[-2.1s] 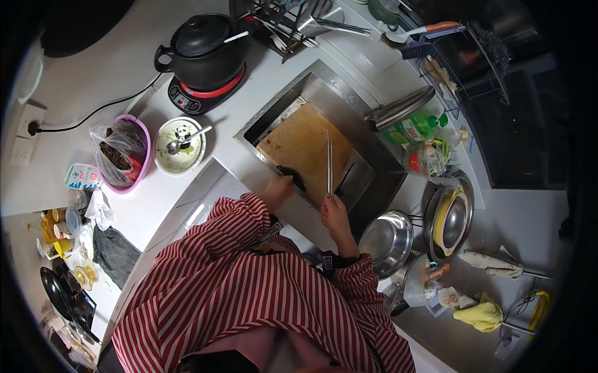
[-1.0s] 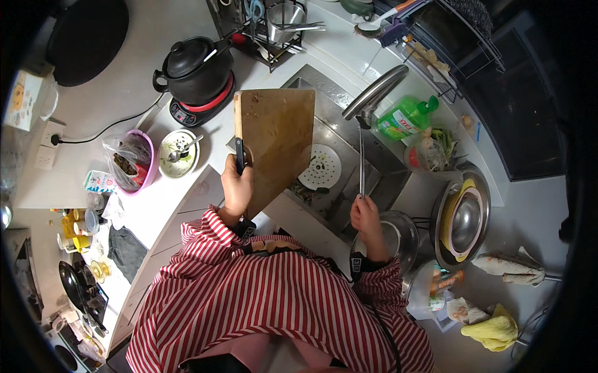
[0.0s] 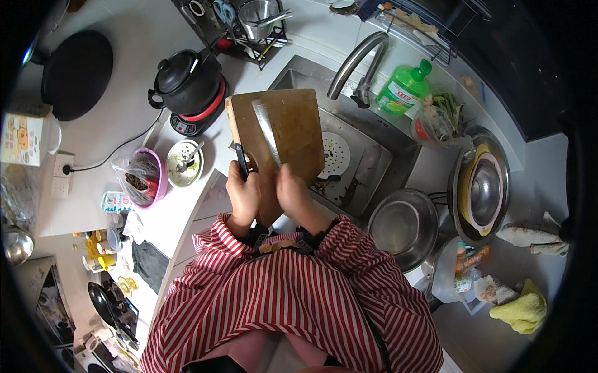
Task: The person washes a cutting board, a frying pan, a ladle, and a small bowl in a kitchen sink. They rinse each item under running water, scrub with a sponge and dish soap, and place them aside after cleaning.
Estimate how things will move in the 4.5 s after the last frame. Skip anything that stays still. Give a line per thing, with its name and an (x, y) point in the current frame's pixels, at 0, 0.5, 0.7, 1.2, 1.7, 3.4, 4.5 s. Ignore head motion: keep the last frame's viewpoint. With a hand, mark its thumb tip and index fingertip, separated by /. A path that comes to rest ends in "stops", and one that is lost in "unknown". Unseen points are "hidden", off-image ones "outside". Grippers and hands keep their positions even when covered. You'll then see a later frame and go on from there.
wooden cutting board: (278, 145) (275, 146) (270, 143) (184, 215) (147, 261) (147, 226) (147, 226)
pair of metal chopsticks: (268, 136) (312, 142) (308, 157) (282, 146) (171, 182) (172, 240) (319, 109)
black wok: (103, 304) (103, 304) (103, 304) (103, 304) (103, 304) (99, 301) (169, 149)
metal ladle: hidden hidden hidden (101, 306) (101, 306) (101, 306) (156, 162)
left hand: (250, 173)/(247, 170) (251, 180)/(248, 175) (247, 183)/(243, 178) (177, 267)/(169, 259) (160, 302)/(156, 302) (124, 320)/(128, 323) (174, 276)/(173, 274)
right hand: (278, 177)/(283, 175) (317, 175)/(316, 179) (322, 169)/(321, 172) (317, 150)/(317, 156) (236, 173)/(236, 178) (235, 221)/(241, 222) (348, 125)/(350, 120)

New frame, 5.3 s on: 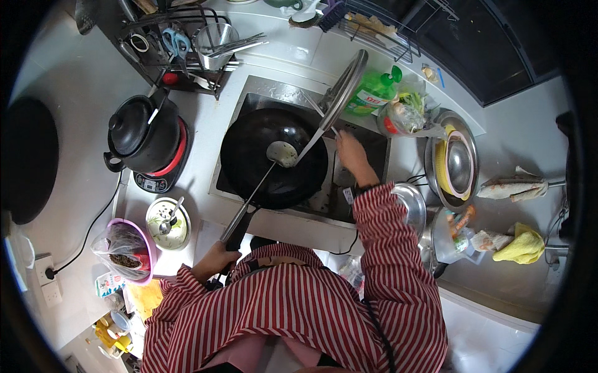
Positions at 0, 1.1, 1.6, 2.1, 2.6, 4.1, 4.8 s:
pair of metal chopsticks: (320, 112) (399, 209) (391, 217) stops
black wok: (274, 158) (289, 165) (282, 162) stops
metal ladle: (273, 165) (280, 167) (280, 167) (280, 167) (280, 167) (290, 154) (287, 168)
left hand: (241, 255)/(237, 259) (247, 250)/(245, 248) (245, 249)/(242, 246) (247, 252)/(246, 246) (249, 247)/(245, 245) (250, 247)/(248, 236) (251, 247)/(252, 238)
right hand: (335, 140)/(338, 138) (390, 230)/(393, 230) (341, 140)/(340, 139) (285, 175)/(284, 173) (304, 147)/(303, 142) (344, 146)/(343, 137) (317, 219)/(318, 216)

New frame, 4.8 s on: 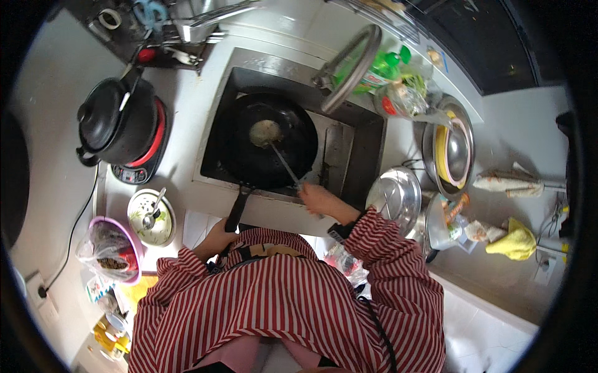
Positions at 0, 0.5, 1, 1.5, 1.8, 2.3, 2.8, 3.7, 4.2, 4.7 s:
cleaver with wooden handle: (332, 150) (332, 150) (331, 148) (336, 141) (371, 169) (395, 210) (394, 203) stops
perforated metal steamer plate: hidden hidden hidden hidden hidden hidden (306, 165) hidden hidden (334, 129)
left hand: (238, 236)/(237, 225) (236, 240)/(234, 232) stops
right hand: (306, 201)/(307, 198) (322, 174)/(326, 176) (317, 170)/(323, 170) (332, 150)/(329, 155) (365, 196)/(360, 200) (379, 236)/(388, 236) (306, 166)/(306, 165) (298, 152)/(299, 148) (286, 140)/(284, 139) (340, 131)/(340, 127)

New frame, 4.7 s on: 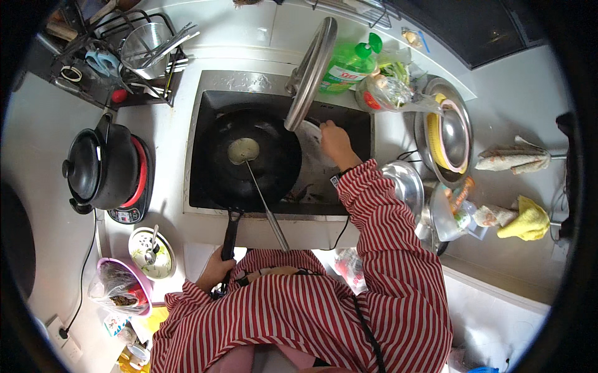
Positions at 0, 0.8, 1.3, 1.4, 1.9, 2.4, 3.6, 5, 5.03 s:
black wok: (249, 160) (251, 160) (249, 158) (248, 159) (254, 163) (288, 156) (285, 155) (291, 155) (291, 155)
metal ladle: (249, 165) (249, 165) (249, 165) (249, 165) (295, 189) (308, 141) (291, 141) (306, 158) (307, 157)
perforated metal steamer plate: (314, 138) (397, 206) (402, 196) stops
left hand: (235, 262)/(232, 255) (230, 257)/(228, 251) (234, 257)/(232, 247) (235, 257)/(232, 246) (243, 257)/(241, 249) (240, 228)/(236, 222) (229, 215)/(224, 211) (267, 230)/(260, 230) (267, 230)/(261, 230)
right hand: (325, 136)/(324, 132) (411, 218)/(408, 219) (366, 206)/(374, 198) (310, 211)/(320, 197) (336, 206)/(335, 201) (351, 157)/(345, 149) (340, 154)/(331, 146) (327, 194)/(325, 177) (326, 190)/(324, 173)

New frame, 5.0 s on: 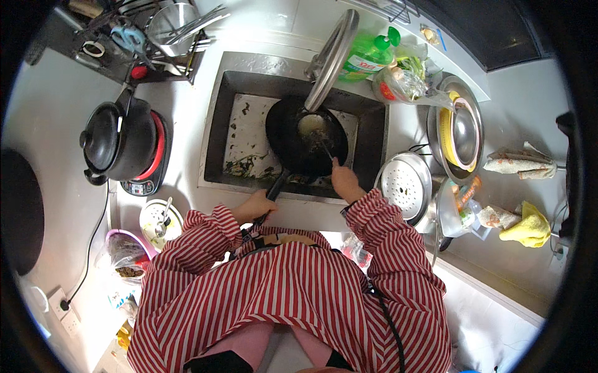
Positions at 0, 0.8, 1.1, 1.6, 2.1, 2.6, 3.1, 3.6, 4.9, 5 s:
black wok: (306, 137) (318, 148) (306, 146) (308, 136) (308, 136) (308, 136) (308, 136) (308, 136) (299, 140) (299, 139)
metal ladle: (321, 141) (312, 126) (317, 147) (294, 135) (301, 134) (299, 134) hidden hidden (313, 150) (312, 146)
metal faucet handle: (311, 74) (311, 74) (311, 74) (316, 77) (321, 81) (325, 78) stops
left hand: (279, 209)/(272, 208) (280, 209)/(280, 213) (259, 200)/(256, 199) (291, 153)/(289, 134) (307, 116)/(304, 121) (307, 115)/(302, 120) (307, 103)/(296, 112) (302, 103)/(297, 109) (237, 173)/(232, 166) (237, 173)/(233, 166)
right hand: (338, 175)/(337, 158) (368, 163)/(356, 145) (327, 178)/(324, 172) (296, 136)/(288, 140) (315, 84)/(313, 86) (306, 104)/(302, 103) (285, 108)/(272, 112) (283, 111)/(273, 117) (336, 189)/(335, 187) (334, 183)/(334, 181)

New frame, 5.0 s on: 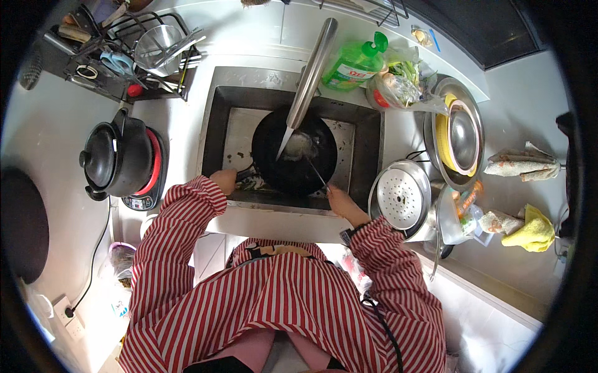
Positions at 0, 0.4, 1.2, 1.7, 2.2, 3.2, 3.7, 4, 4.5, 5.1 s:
metal ladle: (306, 159) (316, 170) (297, 135) (329, 179) (292, 159) (313, 167) (322, 185) (314, 164) (313, 159) (305, 134)
left hand: (234, 186)/(230, 179) (237, 186)/(232, 176) (234, 187)/(232, 175) (234, 189)/(231, 177) (235, 191)/(232, 179) (263, 132)/(254, 133) (305, 99)/(288, 97) (262, 142)/(248, 141) (234, 182)/(224, 184) (231, 178)/(221, 178)
right hand: (330, 195)/(330, 192) (338, 201)/(337, 196) (341, 160)/(334, 150) (367, 194)/(366, 189) (301, 188)/(299, 191) (321, 206)/(323, 199) (338, 216)/(338, 209) (333, 199)/(332, 190) (332, 196)/(331, 188) (341, 169)/(335, 156)

